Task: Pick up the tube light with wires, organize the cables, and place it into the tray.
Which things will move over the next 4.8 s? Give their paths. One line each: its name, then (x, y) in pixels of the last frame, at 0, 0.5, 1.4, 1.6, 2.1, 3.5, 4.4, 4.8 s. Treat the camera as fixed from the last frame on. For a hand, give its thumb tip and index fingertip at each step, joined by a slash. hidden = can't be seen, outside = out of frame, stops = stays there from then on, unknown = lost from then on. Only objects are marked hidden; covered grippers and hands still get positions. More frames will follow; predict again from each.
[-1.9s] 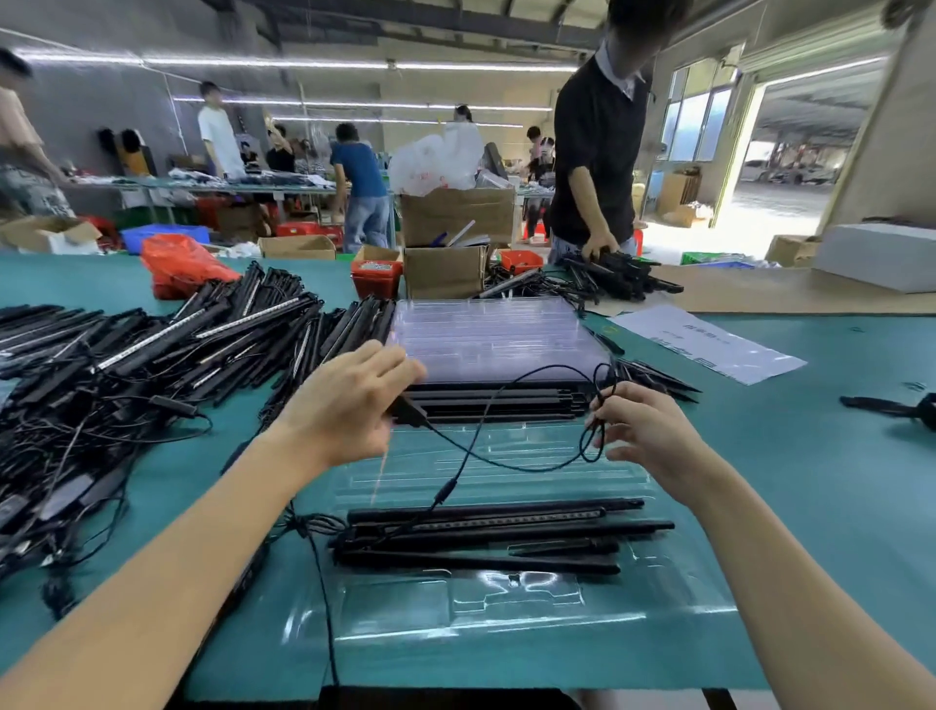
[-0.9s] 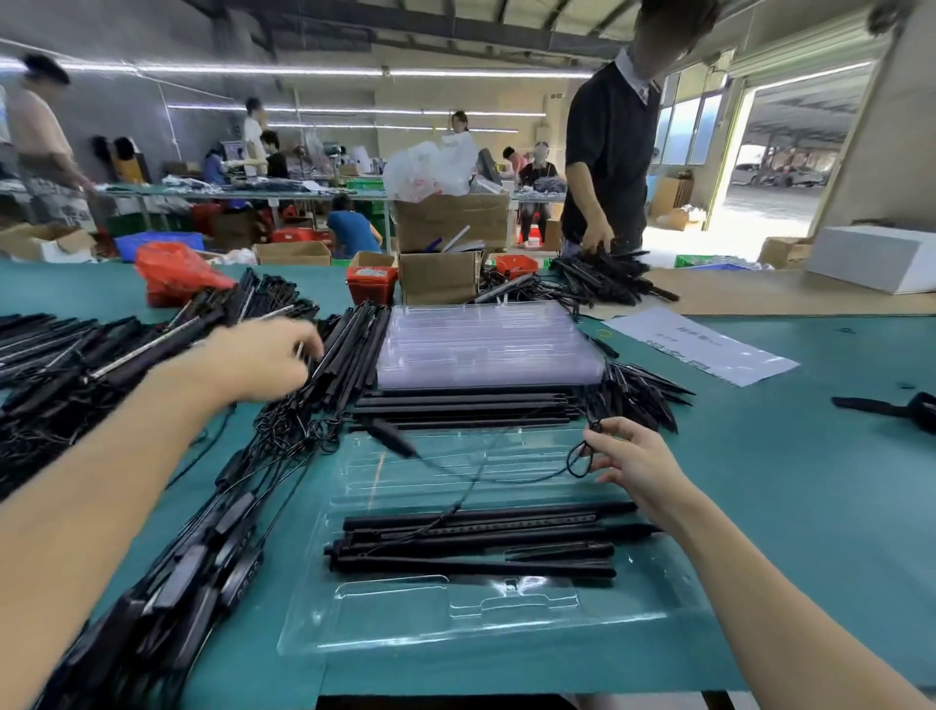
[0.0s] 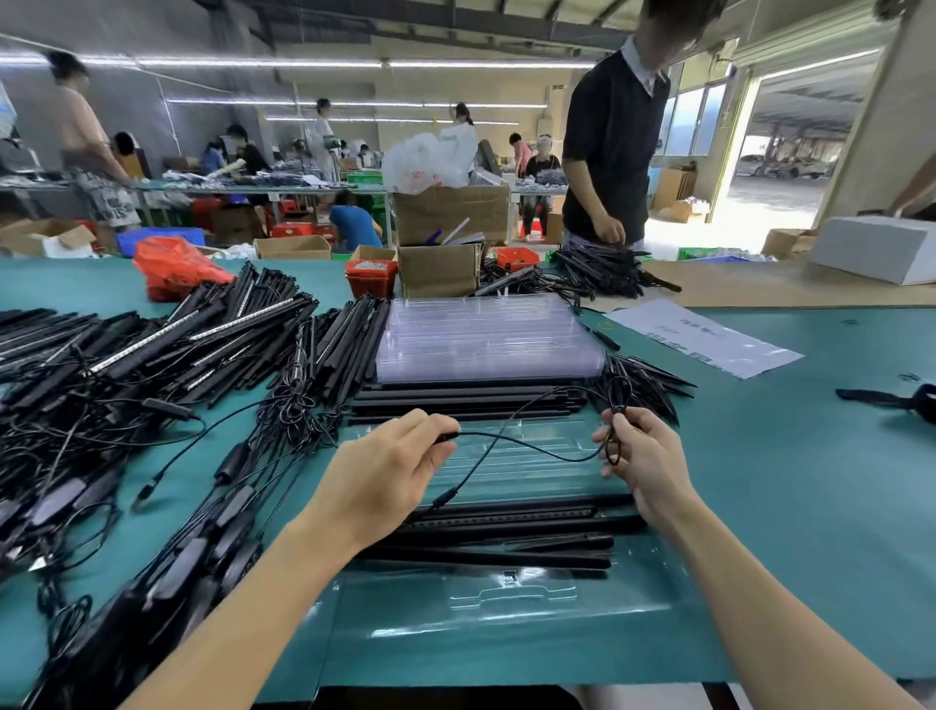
left hand: (455, 444)/(459, 424) (341, 303)/(384, 300) (501, 595)/(525, 550) (494, 585)/(515, 567) (494, 583)/(519, 577) (524, 605)/(544, 575) (510, 613)/(529, 600) (541, 600)/(550, 560)
right hand: (612, 417)/(602, 419) (580, 406)/(575, 404) (619, 430)/(615, 434) (614, 428)/(611, 433) (610, 432)/(607, 435) (615, 435)/(612, 440) (625, 431)/(621, 435) (625, 431)/(620, 433)

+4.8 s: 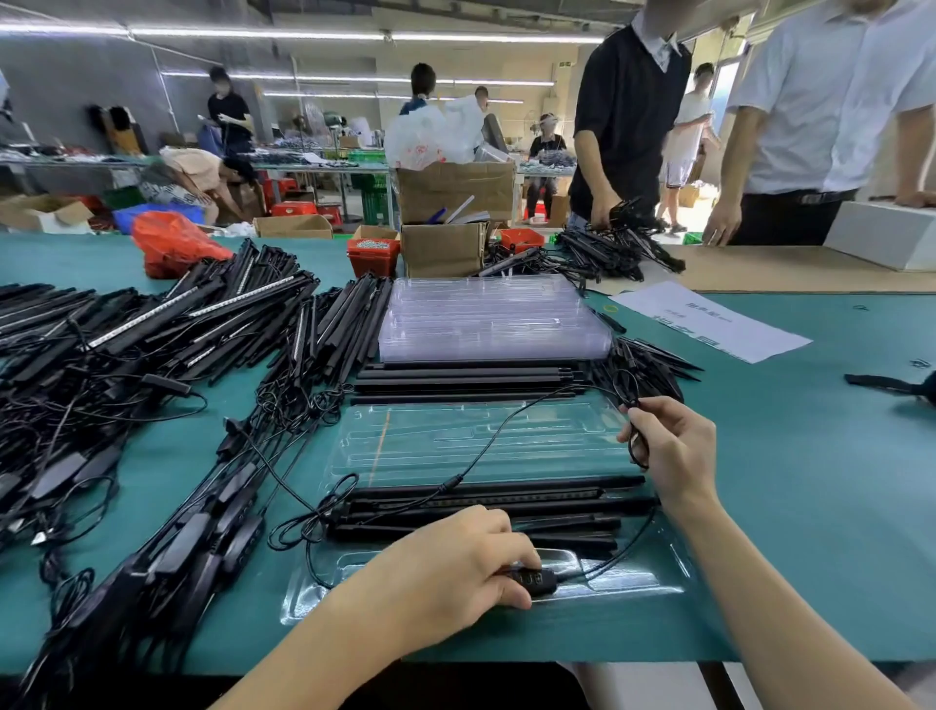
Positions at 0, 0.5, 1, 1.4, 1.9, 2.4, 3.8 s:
left hand: (541, 580)/(551, 540) (533, 579)/(534, 559) (511, 596)/(517, 567) (511, 606)/(509, 569) (524, 437)/(519, 400) (515, 417)/(515, 403) (503, 417)/(506, 413)
right hand: (629, 413)/(624, 415) (637, 403)/(630, 406) (626, 386)/(617, 386) (628, 384)/(616, 385) (576, 400)/(587, 377) (529, 425)/(542, 409) (537, 423)/(555, 384)

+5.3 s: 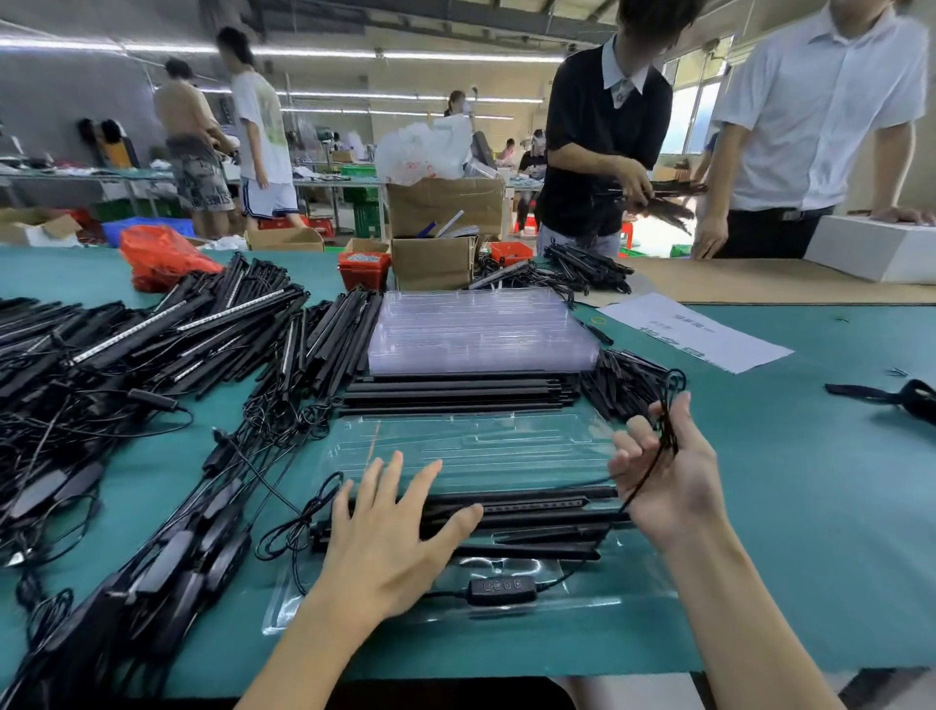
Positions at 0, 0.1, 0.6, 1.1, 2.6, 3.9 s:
left hand: (471, 507)/(435, 449) (476, 520)/(433, 447) (459, 508)/(432, 448) (456, 509)/(431, 450) (465, 514)/(432, 451) (586, 566)/(557, 478)
right hand: (682, 389)/(657, 413) (674, 393)/(650, 416) (651, 424)/(627, 466) (571, 544)/(623, 558) (576, 570)/(628, 557) (592, 568)/(617, 556)

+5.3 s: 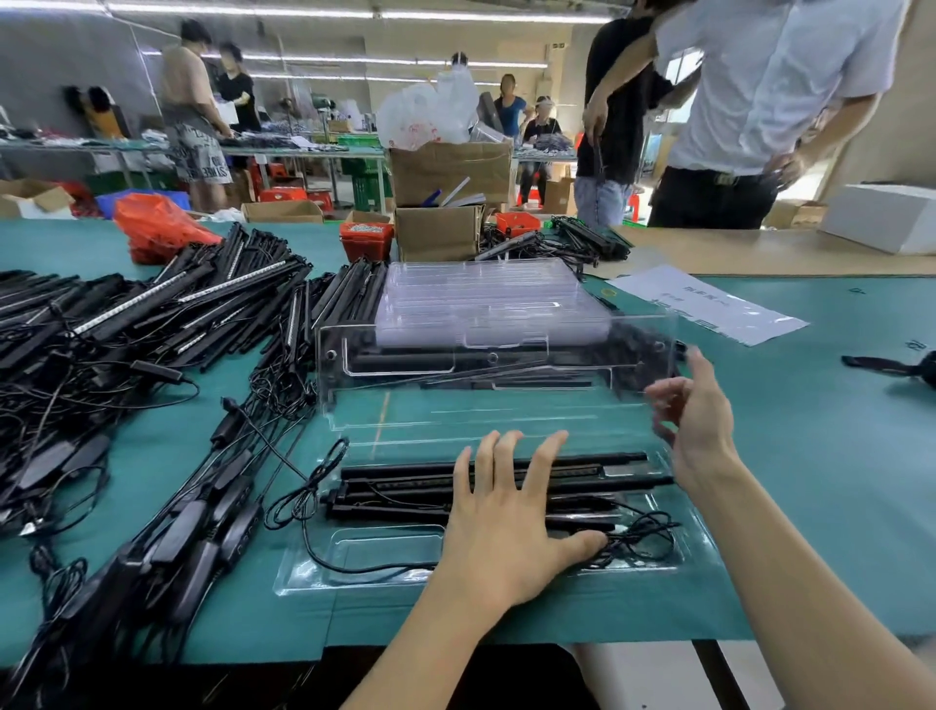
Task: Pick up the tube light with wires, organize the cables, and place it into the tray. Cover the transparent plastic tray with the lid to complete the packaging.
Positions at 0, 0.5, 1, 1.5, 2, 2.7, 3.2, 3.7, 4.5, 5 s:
black tube light with cable and inline controller: (472, 483) (477, 477) (477, 479) (475, 480) (473, 480) (474, 473) (477, 475) (476, 478) (478, 472) (482, 464)
clear plastic tray with hinged lid: (491, 476) (496, 471) (495, 474) (493, 475) (494, 472) (503, 466) (503, 477) (509, 494) (496, 478) (501, 470)
left hand: (601, 528)/(562, 430) (611, 528)/(591, 469) (596, 519)/(655, 515) (613, 515)/(688, 498) (611, 508)/(646, 509) (614, 522)/(640, 503) (603, 516)/(647, 502) (616, 553)/(623, 565) (288, 447)/(289, 437) (328, 464)/(319, 455)
right hand: (683, 349)/(650, 392) (679, 366)/(650, 393) (669, 370)/(645, 396) (666, 368)/(642, 394) (740, 366)/(668, 392) (747, 353)/(673, 359) (701, 412)/(671, 374) (606, 441)/(616, 446) (584, 449)/(627, 464) (588, 438)/(624, 452)

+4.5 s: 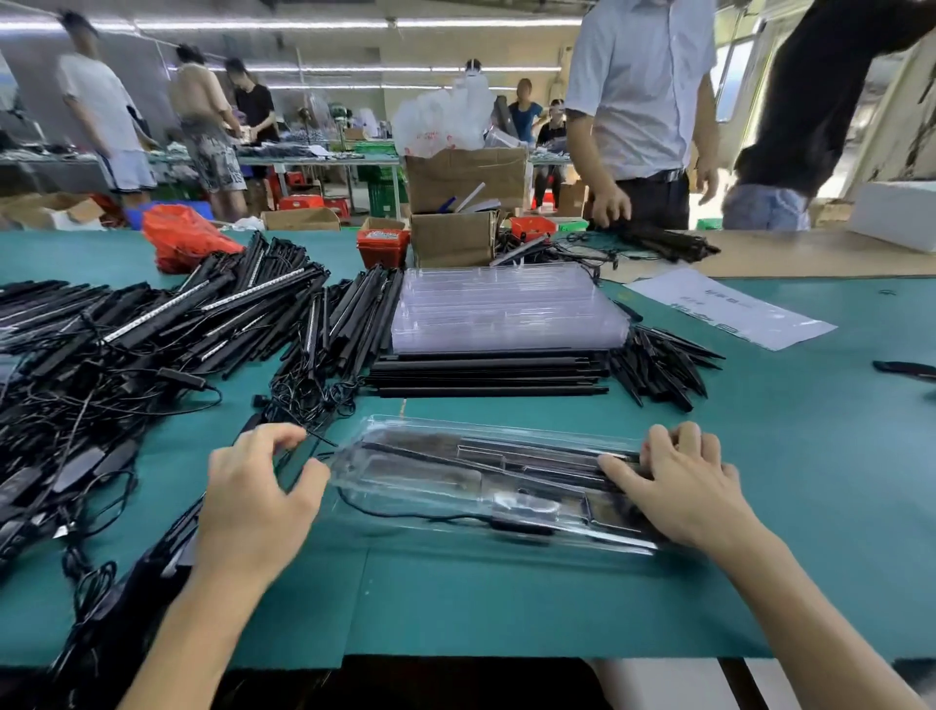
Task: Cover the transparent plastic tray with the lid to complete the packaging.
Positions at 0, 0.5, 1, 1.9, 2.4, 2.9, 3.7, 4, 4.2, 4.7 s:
black tube light with cable and inline controller: (497, 480) (501, 472) (510, 473) (499, 463) (498, 464) (498, 467) (493, 461) (493, 462) (497, 464) (514, 468)
clear plastic tray with hinged lid: (515, 486) (520, 479) (525, 479) (512, 475) (506, 473) (506, 472) (496, 467) (494, 468) (503, 470) (529, 473)
left hand: (310, 455)/(310, 444) (348, 471)/(340, 463) (446, 426)/(464, 377) (527, 481)/(465, 417) (521, 477)/(461, 415) (520, 471)/(461, 416) (507, 466)/(463, 422) (517, 472)/(473, 423) (516, 475)/(483, 435) (524, 486)/(496, 431)
right hand: (604, 457)/(648, 473) (608, 446)/(646, 461) (608, 447)/(647, 460) (677, 477)/(699, 483) (680, 483)/(702, 497) (667, 476)/(687, 486) (671, 468)/(684, 449) (553, 462)/(571, 453) (554, 476)/(581, 473) (516, 485)/(553, 456)

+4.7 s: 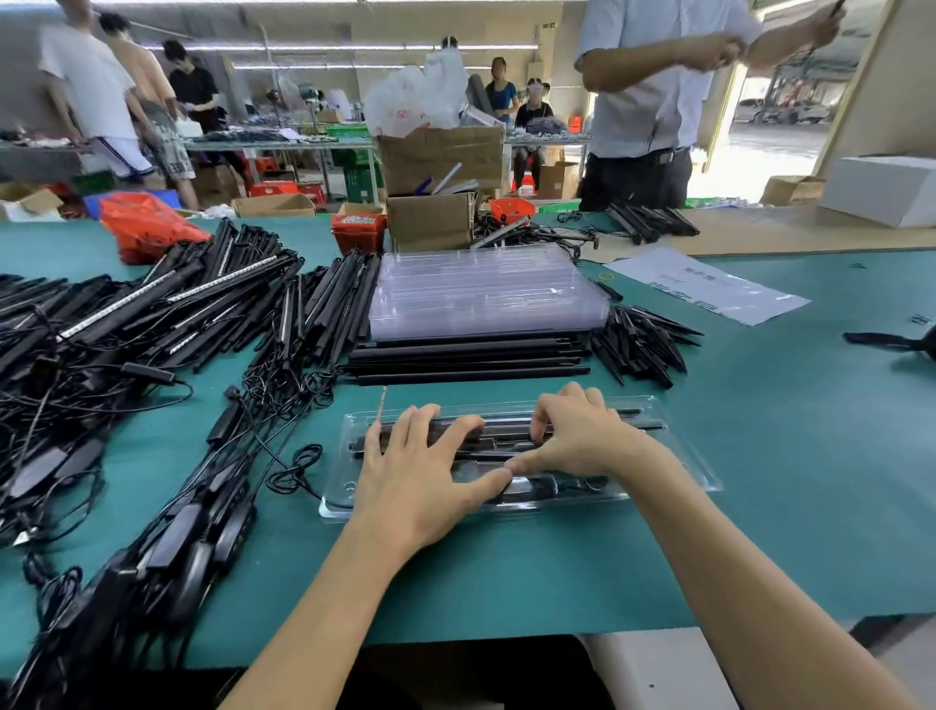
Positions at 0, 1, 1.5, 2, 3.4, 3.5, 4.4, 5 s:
black tube light with cable and inline controller: (497, 451) (495, 454) (499, 454) (500, 456) (511, 431) (511, 434) (501, 360) (529, 363)
clear plastic tray with hinged lid: (512, 455) (515, 457) (508, 457) (509, 458) (522, 427) (522, 431) (515, 359) (539, 361)
left hand: (507, 468)/(479, 414) (501, 467)/(478, 416) (519, 485)/(496, 444) (535, 500)/(515, 481) (340, 451)/(328, 438) (340, 444)/(331, 432) (391, 370)/(403, 370) (409, 392)/(424, 381)
right hand: (500, 468)/(535, 437) (509, 469)/(532, 426) (508, 473)/(549, 441) (565, 420)/(573, 414) (660, 424)/(632, 380) (660, 429)/(634, 386) (669, 397)/(674, 396) (645, 361)/(626, 357)

